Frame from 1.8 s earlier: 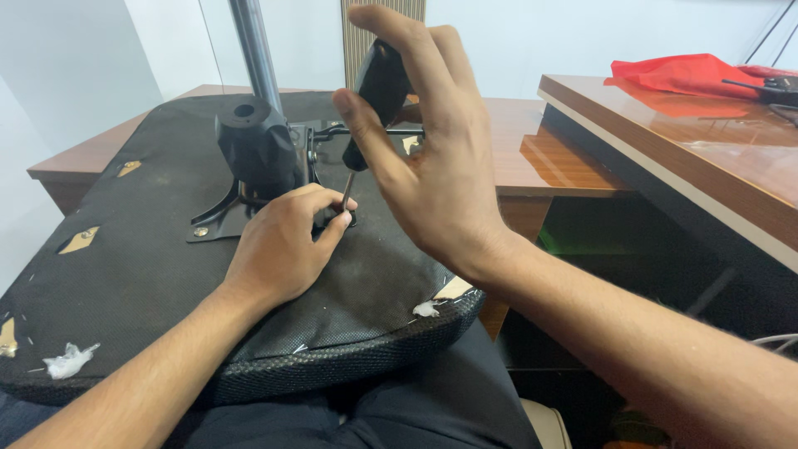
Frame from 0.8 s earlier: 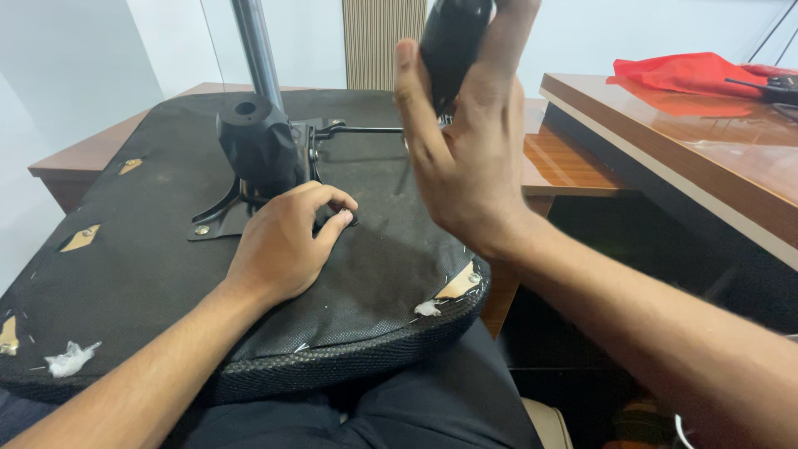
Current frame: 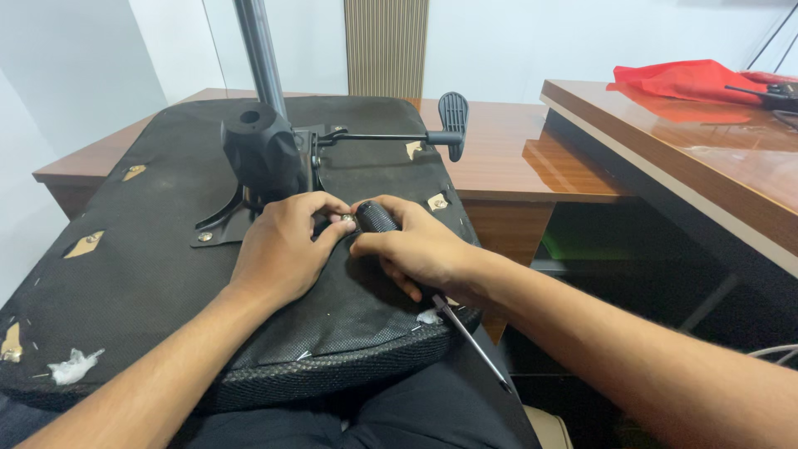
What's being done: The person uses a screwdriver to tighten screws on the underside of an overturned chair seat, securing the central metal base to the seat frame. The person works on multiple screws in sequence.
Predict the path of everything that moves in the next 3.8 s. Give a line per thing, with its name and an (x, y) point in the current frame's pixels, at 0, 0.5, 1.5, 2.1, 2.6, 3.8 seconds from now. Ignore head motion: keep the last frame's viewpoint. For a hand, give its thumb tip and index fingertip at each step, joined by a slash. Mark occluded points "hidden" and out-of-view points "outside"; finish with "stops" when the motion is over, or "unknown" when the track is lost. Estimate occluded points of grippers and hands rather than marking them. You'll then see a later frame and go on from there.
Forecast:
black-handled screwdriver: (425, 284) (429, 287) (427, 284) (429, 265) (450, 190) (511, 260)
left hand: (351, 224)/(346, 213) (341, 221)/(343, 213) (345, 210)/(343, 202) (317, 198)/(324, 222) (362, 218)/(373, 222) (304, 157)/(177, 111)
right hand: (355, 248)/(354, 218) (359, 255)/(356, 237) (353, 238)/(364, 241) (419, 197)/(399, 205) (479, 131)/(488, 144) (449, 208)/(459, 227)

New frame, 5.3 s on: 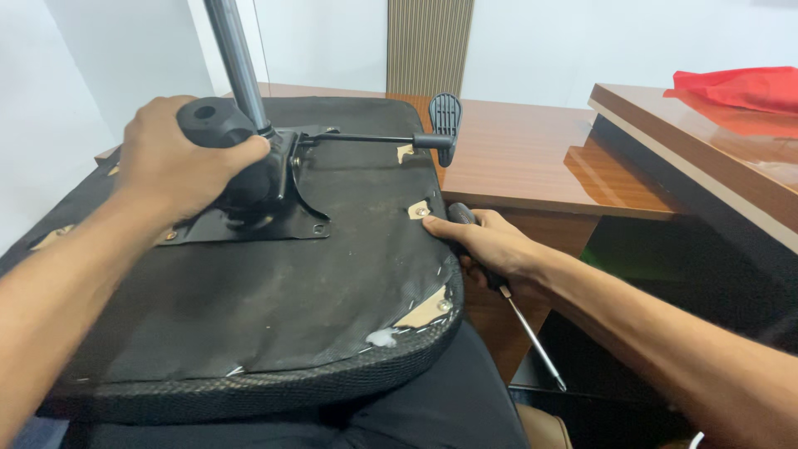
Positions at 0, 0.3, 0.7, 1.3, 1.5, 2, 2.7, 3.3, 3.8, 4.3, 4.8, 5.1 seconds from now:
black-handled screwdriver: (496, 279) (508, 284) (517, 264) (505, 156) (488, 134) (484, 110) (473, 114) (467, 114) (455, 112) (442, 113) (452, 113) (447, 117)
left hand: (258, 146)/(233, 152) (253, 153)/(232, 159) (241, 143)/(156, 72) (422, 229)/(413, 216) (421, 233)/(415, 218) (418, 235)/(414, 218) (418, 236)/(412, 217) stops
right hand: (428, 219)/(449, 252) (425, 234)/(448, 260) (435, 218)/(464, 252) (481, 100)/(478, 87) (494, 77)/(507, 32) (491, 59)/(555, 9) (457, 83)/(531, 8) (450, 92)/(509, 21) (438, 68)/(478, 1) (431, 78)/(442, 0) (451, 68)/(447, 10) (430, 72)/(443, 25)

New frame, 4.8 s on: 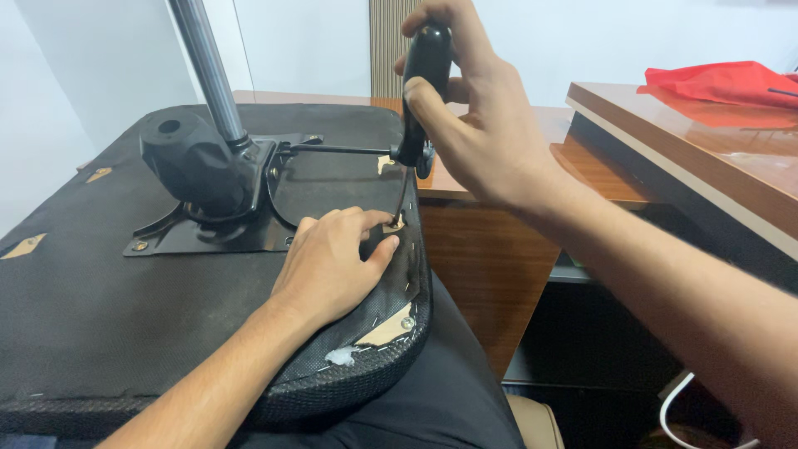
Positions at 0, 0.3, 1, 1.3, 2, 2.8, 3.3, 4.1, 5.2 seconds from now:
black-handled screwdriver: (415, 122) (412, 126) (427, 136) (432, 136) (446, 142) (454, 139) (454, 140) (445, 145) (433, 145)
right hand: (412, 79)/(406, 24) (391, 83)/(405, 38) (438, 82)/(432, 57) (423, 63)/(434, 56) (482, 75)/(451, 80) (498, 65)/(478, 48) (481, 70)/(477, 89) (481, 84)/(456, 87) (441, 83)/(442, 83)

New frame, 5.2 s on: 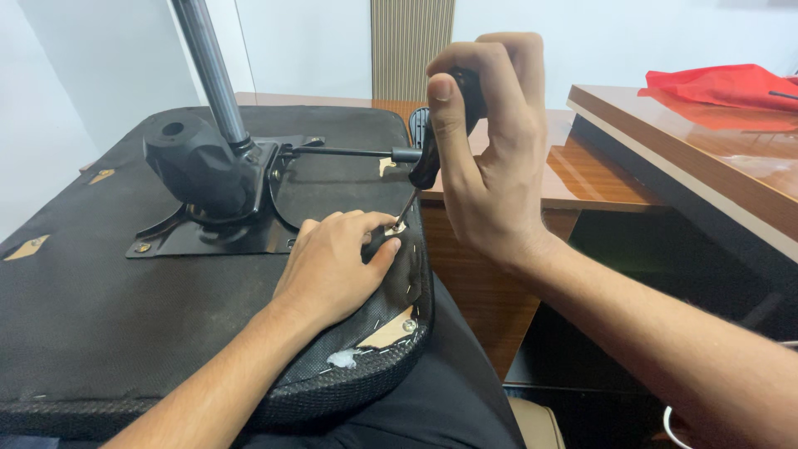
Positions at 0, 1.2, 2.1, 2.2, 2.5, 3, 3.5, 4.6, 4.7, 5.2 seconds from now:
right hand: (441, 84)/(442, 84) (453, 87)/(456, 52) (456, 89)/(449, 64) (458, 93)/(446, 67) (483, 94)/(451, 101) (450, 89)/(446, 65) (469, 97)/(446, 105) (451, 98)/(445, 116) (449, 97)/(445, 105) (479, 88)/(464, 90)

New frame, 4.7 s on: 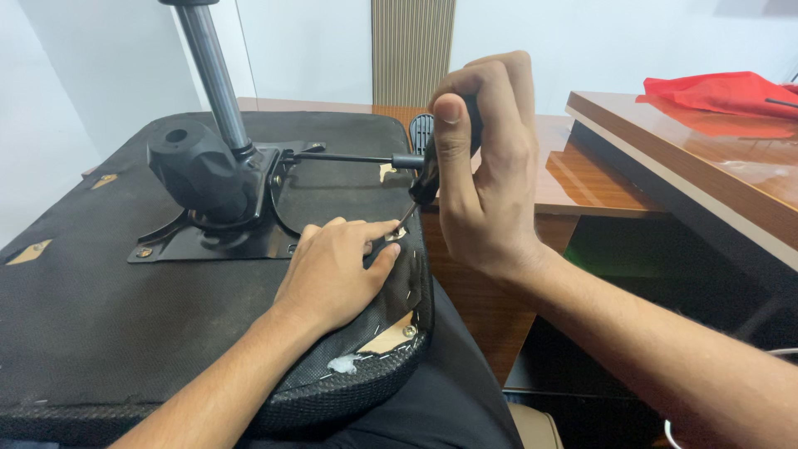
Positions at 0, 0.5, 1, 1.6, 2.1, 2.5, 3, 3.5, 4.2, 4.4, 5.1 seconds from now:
black-handled screwdriver: (431, 163) (439, 155) (440, 158) (437, 154) (448, 153) (437, 153) (440, 156) (439, 154) (443, 156) (443, 154) (438, 166)
right hand: (447, 108)/(444, 114) (476, 98)/(462, 100) (465, 95)/(450, 118) (471, 100)/(455, 81) (473, 88)/(466, 112) (458, 96)/(446, 74) (473, 102)/(447, 109) (468, 96)/(448, 80) (464, 97)/(455, 109) (470, 96)/(456, 84) (466, 108)/(446, 127)

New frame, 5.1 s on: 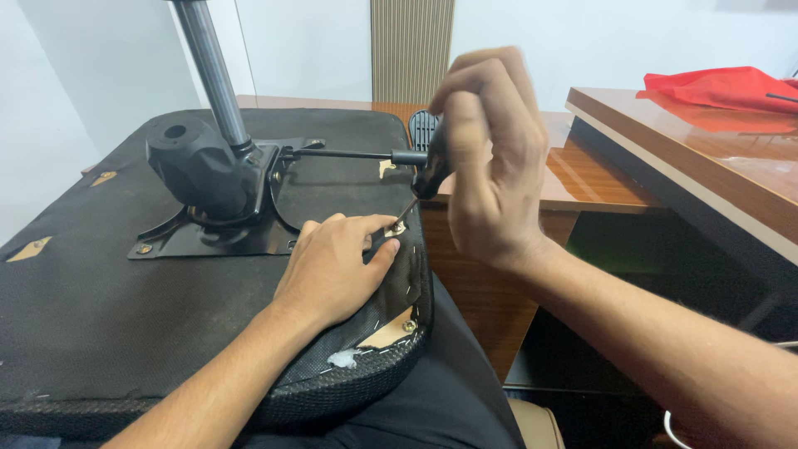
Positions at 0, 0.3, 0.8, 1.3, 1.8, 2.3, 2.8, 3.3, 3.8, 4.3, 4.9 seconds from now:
right hand: (465, 100)/(444, 120) (462, 97)/(454, 93) (483, 101)/(444, 107) (454, 107)/(451, 90) (463, 94)/(441, 105) (454, 86)/(447, 61) (465, 95)/(449, 107) (443, 98)/(453, 69) (466, 94)/(440, 105) (447, 92)/(436, 84) (463, 89)/(436, 81)

